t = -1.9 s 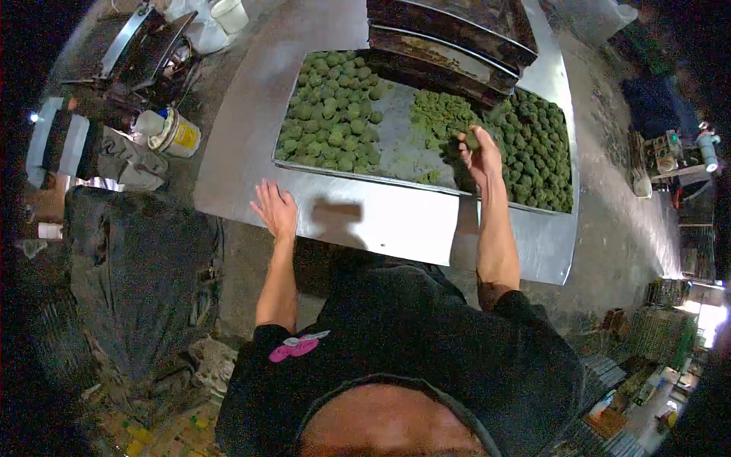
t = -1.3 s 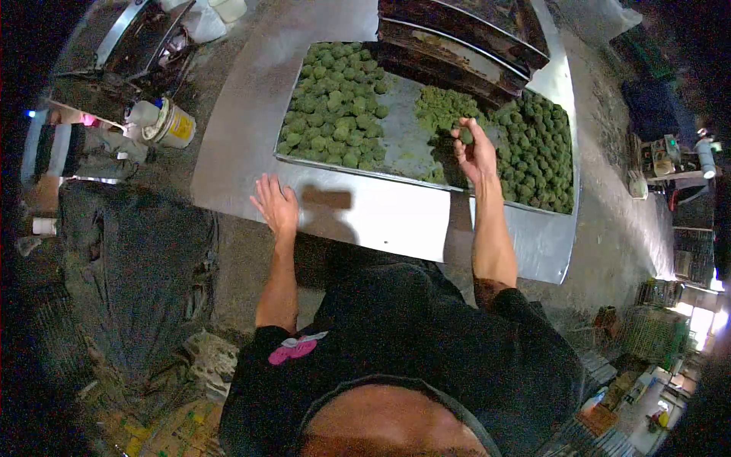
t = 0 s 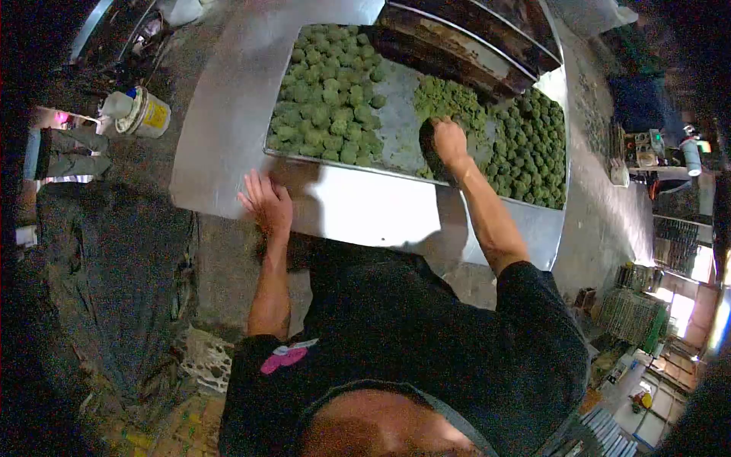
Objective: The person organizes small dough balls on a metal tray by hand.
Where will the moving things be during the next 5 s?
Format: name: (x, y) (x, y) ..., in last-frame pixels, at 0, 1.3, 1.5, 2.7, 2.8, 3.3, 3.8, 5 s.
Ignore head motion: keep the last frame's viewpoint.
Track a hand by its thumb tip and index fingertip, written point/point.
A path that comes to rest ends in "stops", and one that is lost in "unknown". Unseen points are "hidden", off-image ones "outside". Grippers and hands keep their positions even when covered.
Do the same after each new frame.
green dough ball: hidden (400, 144) (397, 158) (434, 142) (461, 135) (470, 142) (438, 146) (477, 158)
right hand: (438, 130)/(437, 125) (411, 154)/(402, 150) (410, 170)/(404, 166) (440, 136)/(435, 133) (470, 126)/(460, 128) (470, 124)/(465, 136) (446, 147)/(439, 141) (496, 138)/(485, 151)

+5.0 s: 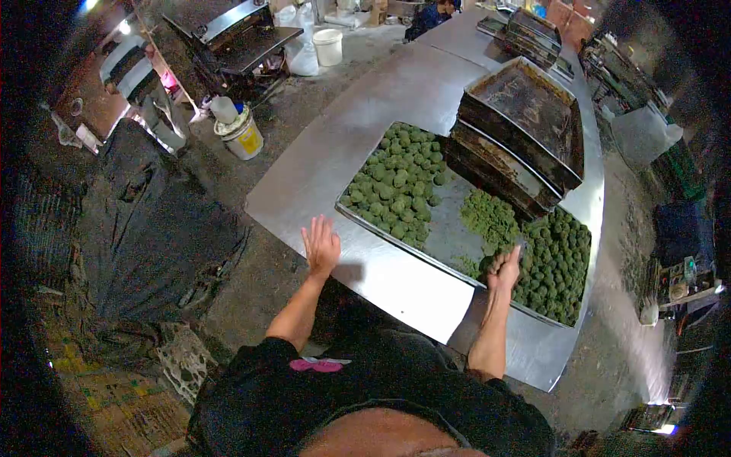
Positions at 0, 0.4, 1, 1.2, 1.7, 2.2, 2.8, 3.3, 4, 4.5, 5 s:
green dough ball: (500, 262) (518, 260) (499, 254) hidden hidden hidden hidden hidden hidden hidden hidden
green dough ball: hidden hidden hidden hidden (490, 251) (499, 252) (488, 266) (495, 255) (482, 255) (496, 246) (460, 247)
left hand: (333, 235)/(329, 219) (332, 235)/(329, 220) (306, 229)/(299, 214) (309, 226)/(300, 211) stops
right hand: (520, 247)/(508, 257) (529, 252)/(522, 251) (507, 244)/(500, 243) (455, 210)/(446, 225) (481, 247)/(491, 250) (488, 253)/(494, 257) (492, 261)/(492, 260) (492, 258)/(493, 261) (485, 246)/(485, 245) (498, 235)/(496, 245) (467, 252)/(466, 250)

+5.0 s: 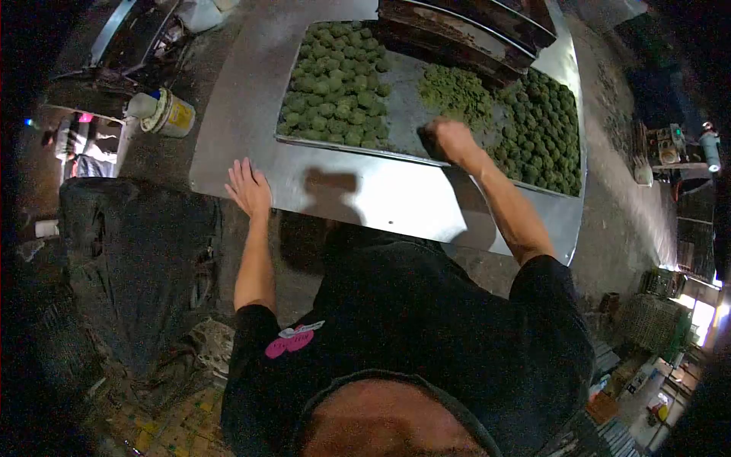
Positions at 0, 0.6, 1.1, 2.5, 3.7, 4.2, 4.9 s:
green dough ball: (429, 133) (465, 125) (490, 124) (357, 75) hidden hidden hidden
green dough ball: hidden hidden hidden hidden (457, 137) (474, 119) (439, 113)
right hand: (440, 136)/(438, 134) (473, 103)/(462, 117) (497, 114)/(487, 111) (355, 62)/(358, 73) (459, 138)/(462, 134) (475, 103)/(472, 113) (441, 114)/(445, 117)

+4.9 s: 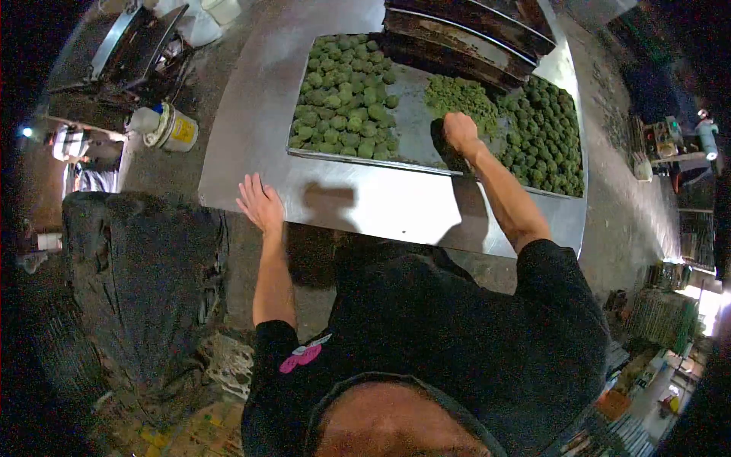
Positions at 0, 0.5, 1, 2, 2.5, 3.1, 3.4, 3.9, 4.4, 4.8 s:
green dough ball: (447, 123) (472, 131) (483, 133) (464, 123) (400, 85) hidden hidden hidden hidden hidden
green dough ball: hidden hidden hidden hidden hidden (460, 135) (459, 139) (477, 133) (476, 134) (489, 140)
right hand: (449, 124)/(452, 127) (476, 118)/(471, 134) (493, 114)/(481, 122) (473, 107)/(462, 111) (408, 78)/(406, 85) (462, 137)/(465, 138) (464, 140)/(468, 140) (472, 123)/(476, 130) (473, 127)/(477, 132) (495, 124)/(485, 127)

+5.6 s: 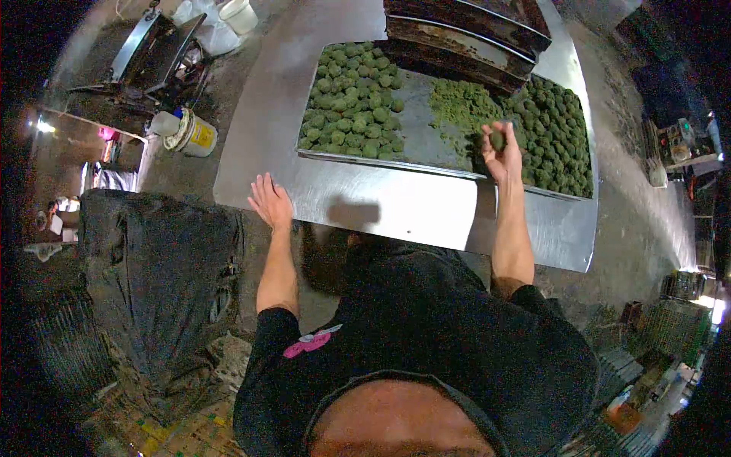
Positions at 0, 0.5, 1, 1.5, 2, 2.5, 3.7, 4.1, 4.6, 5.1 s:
green dough ball: hidden hidden hidden (461, 139) (449, 129) (477, 127) (500, 136) (491, 139) (472, 140) hidden
right hand: (503, 121)/(491, 124) (489, 119)/(476, 125) (444, 101)/(445, 98) (466, 141)/(464, 139) (462, 121)/(460, 126) (475, 117)/(478, 126) (505, 122)/(499, 138) (505, 119)/(492, 127) (472, 118)/(465, 132) (439, 108)/(442, 102)

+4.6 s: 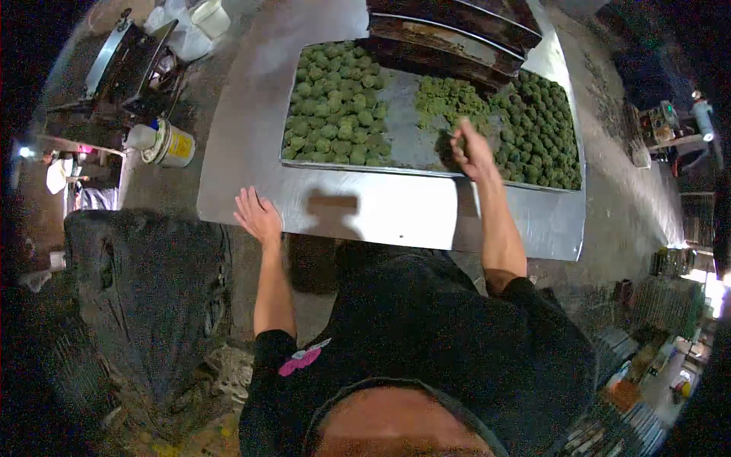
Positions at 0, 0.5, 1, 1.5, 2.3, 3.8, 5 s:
green dough ball: hidden hidden (446, 126) (418, 104) (455, 127) (449, 120) hidden
right hand: (462, 119)/(455, 133) (425, 107)/(428, 100) (447, 130)/(445, 130) (420, 104)/(419, 104) (466, 106)/(459, 113) (449, 108)/(446, 124) (467, 149)/(467, 150)

